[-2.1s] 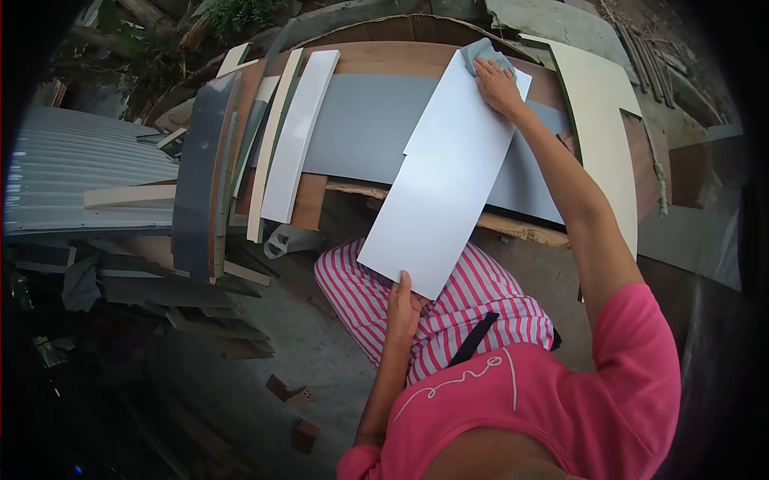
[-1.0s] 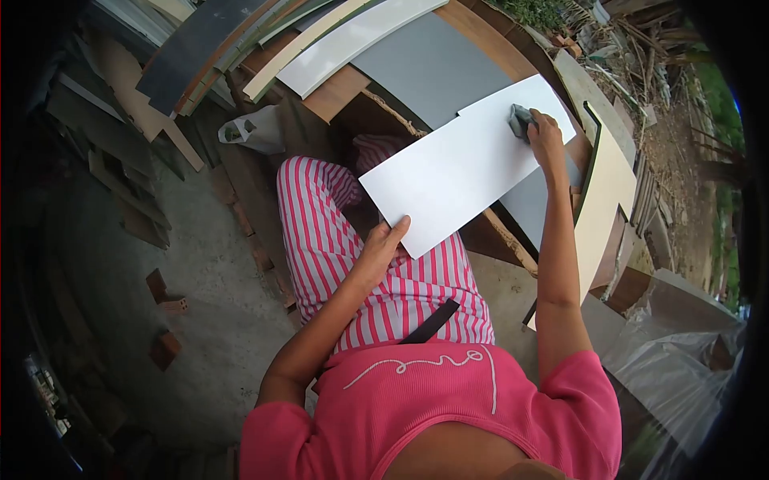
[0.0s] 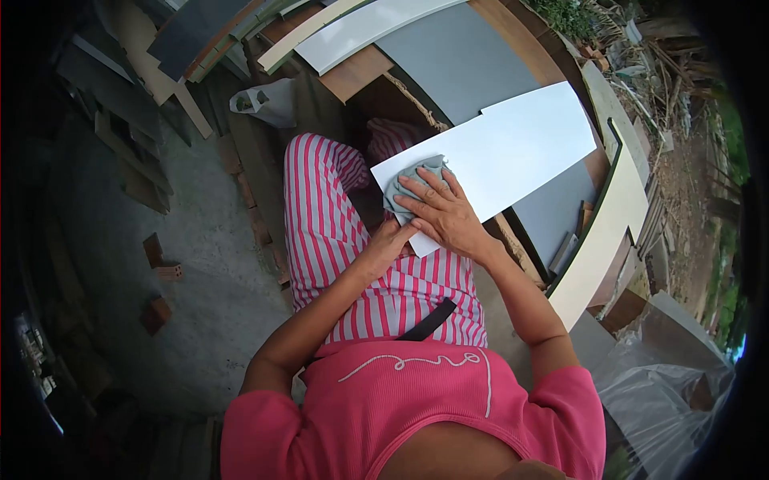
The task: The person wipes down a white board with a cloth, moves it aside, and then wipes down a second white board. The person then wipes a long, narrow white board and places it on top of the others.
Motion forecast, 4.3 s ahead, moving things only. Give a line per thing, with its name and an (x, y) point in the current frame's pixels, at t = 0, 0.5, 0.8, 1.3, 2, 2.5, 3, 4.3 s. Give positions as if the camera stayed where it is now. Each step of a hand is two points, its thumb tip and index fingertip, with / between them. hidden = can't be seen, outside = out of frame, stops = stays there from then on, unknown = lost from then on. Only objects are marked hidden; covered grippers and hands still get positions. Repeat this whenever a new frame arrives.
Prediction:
grey-blue cloth: (412, 188) (513, 123) (541, 149) (466, 154) (544, 103) (487, 115) (481, 151) (495, 168)
left hand: (417, 220)/(425, 221) (422, 219)/(423, 220) (429, 219)/(426, 220) (401, 181)/(361, 160) (449, 170)/(451, 143) (456, 180)/(454, 145) (455, 182)/(457, 148) (458, 183)/(460, 149)
right hand: (414, 222)/(401, 199) (493, 142)/(502, 119) (530, 169)/(533, 145) (452, 191)/(452, 158) (531, 111)/(535, 93) (483, 137)/(476, 113) (470, 180)/(464, 151) (481, 193)/(482, 165)

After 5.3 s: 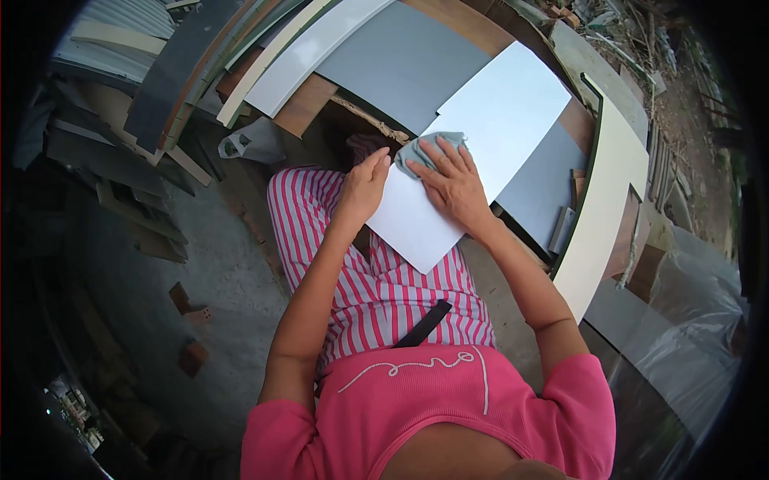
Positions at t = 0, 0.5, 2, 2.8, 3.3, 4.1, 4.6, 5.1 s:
grey-blue cloth: (427, 154) (416, 184) (514, 73) (544, 116) (530, 93) (536, 65) (476, 89) (491, 128)
left hand: (386, 157)/(382, 149) (389, 153)/(391, 156) (407, 176)/(397, 163) (406, 176)/(397, 164) (408, 175)/(399, 163) (410, 177)/(403, 165) (413, 177)/(407, 164) (410, 175)/(402, 168)
right hand: (435, 178)/(419, 157) (426, 222)/(408, 207) (506, 87)/(503, 68) (534, 135)/(530, 118) (523, 109)/(522, 90) (523, 71)/(527, 56) (473, 112)/(464, 90) (489, 152)/(480, 127)

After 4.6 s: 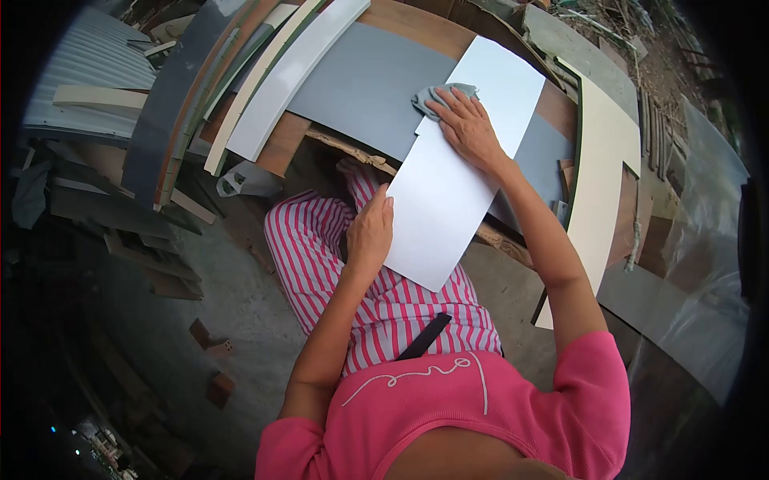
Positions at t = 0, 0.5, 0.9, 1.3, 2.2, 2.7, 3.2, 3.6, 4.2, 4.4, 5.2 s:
wide white notched board: (463, 156) (457, 159) (459, 156) (461, 159) (462, 155) (492, 164) (507, 178) (508, 173) stops
long narrow white board: (286, 71) (286, 71) (286, 71) (286, 71) (286, 71) (286, 71) (286, 71) (288, 65) (295, 57) (309, 54) (443, 113)
grey-blue cloth: (442, 100) (463, 136) (458, 104) (482, 109) (445, 141) (513, 158) (502, 144) (524, 105) hidden hidden (515, 108)
left hand: (391, 200)/(386, 187) (388, 199)/(382, 191) (392, 200)/(389, 193) (396, 203)/(388, 194) (398, 204)/(390, 186) (445, 227)/(441, 195) (457, 227)/(459, 199) (267, 138)/(252, 109) (272, 109)/(268, 86) (279, 113)/(274, 92) (409, 181)/(399, 142)
right hand: (443, 123)/(431, 102) (465, 160)/(452, 138) (463, 128)/(450, 109) (478, 130)/(470, 109) (447, 165)/(431, 145) (504, 180)/(505, 157) (494, 165)/(491, 141) (507, 112)/(516, 94) unknown

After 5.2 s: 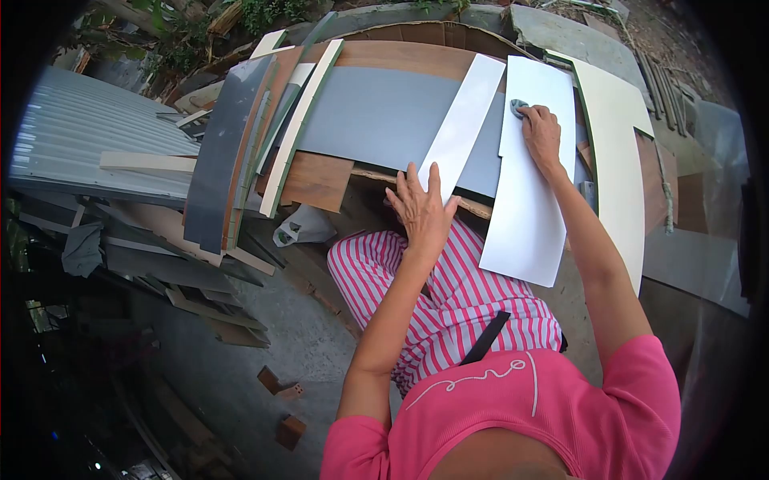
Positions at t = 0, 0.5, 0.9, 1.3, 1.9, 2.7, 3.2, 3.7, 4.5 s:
long narrow white board: (460, 130) (463, 139) (465, 142) (468, 137) (468, 135) (468, 135) (461, 160) (455, 185) (457, 153)
grey-blue cloth: (521, 109) (428, 220) (458, 97) (429, 123) (418, 195) (421, 196) hidden hidden (466, 97)
left hand: (446, 195)/(429, 162) (427, 208)/(428, 203) (429, 208)/(430, 206) (428, 207)/(437, 214) (419, 209)/(432, 211) (420, 208)/(431, 213) unknown
right hand: (527, 119)/(524, 109) (437, 220)/(433, 213) (460, 100)/(461, 96) (437, 126)/(438, 120) (434, 213)/(418, 189) (440, 207)/(423, 185) unknown

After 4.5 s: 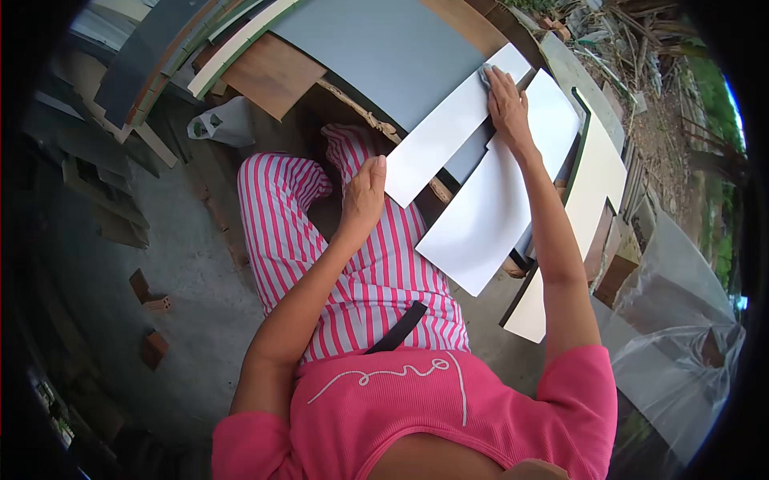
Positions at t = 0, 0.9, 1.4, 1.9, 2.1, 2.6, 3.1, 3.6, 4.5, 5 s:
grey-blue cloth: (489, 76) (512, 45) (449, 94) (429, 113) (421, 138) (504, 74) (415, 163) (426, 151) (486, 36) (426, 163)
left hand: (380, 159)/(381, 163) (377, 163)/(380, 166) (383, 160)/(384, 165) (381, 163)/(384, 166) (383, 162)/(386, 167) (387, 167)/(389, 172) (388, 165)/(393, 170) (387, 165)/(391, 171) (392, 168)/(392, 174) (393, 168)/(393, 173)
right hand: (491, 94)/(488, 71) (515, 55)/(510, 35) (466, 111)/(453, 85) (443, 142)/(429, 110) (441, 156)/(425, 125) (506, 98)/(505, 71) (448, 169)/(441, 156) (439, 161)/(438, 152) (489, 43)/(491, 34) (440, 161)/(440, 150)

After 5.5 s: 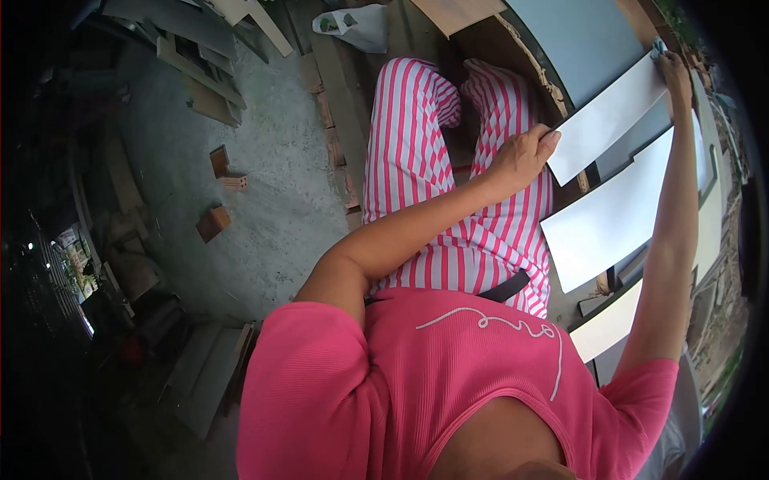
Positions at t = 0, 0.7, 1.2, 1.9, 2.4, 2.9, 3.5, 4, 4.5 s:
long narrow white board: (610, 114) (628, 106) (633, 104) (627, 133) (647, 219) (661, 216) (653, 211) (644, 207) (652, 187)
grey-blue cloth: (658, 49) (671, 49) (590, 133) (684, 96) (703, 165) (632, 200) (663, 181) (702, 165) (624, 176)
left hand: (556, 133)/(547, 142) (561, 137)/(552, 139) (564, 135)/(556, 138) (568, 152)/(554, 153) (597, 242)/(578, 234) (596, 235)/(589, 212) (600, 231)/(588, 219) (596, 222)/(582, 214) (582, 176)/(565, 177)
right hand: (657, 51)/(661, 49) (670, 51)/(677, 51) (594, 141)/(602, 133) (686, 101)/(685, 104) (704, 170)/(707, 168) (631, 208)/(641, 200) (661, 189)/(671, 186) (702, 171)/(707, 171) (625, 187)/(633, 178)

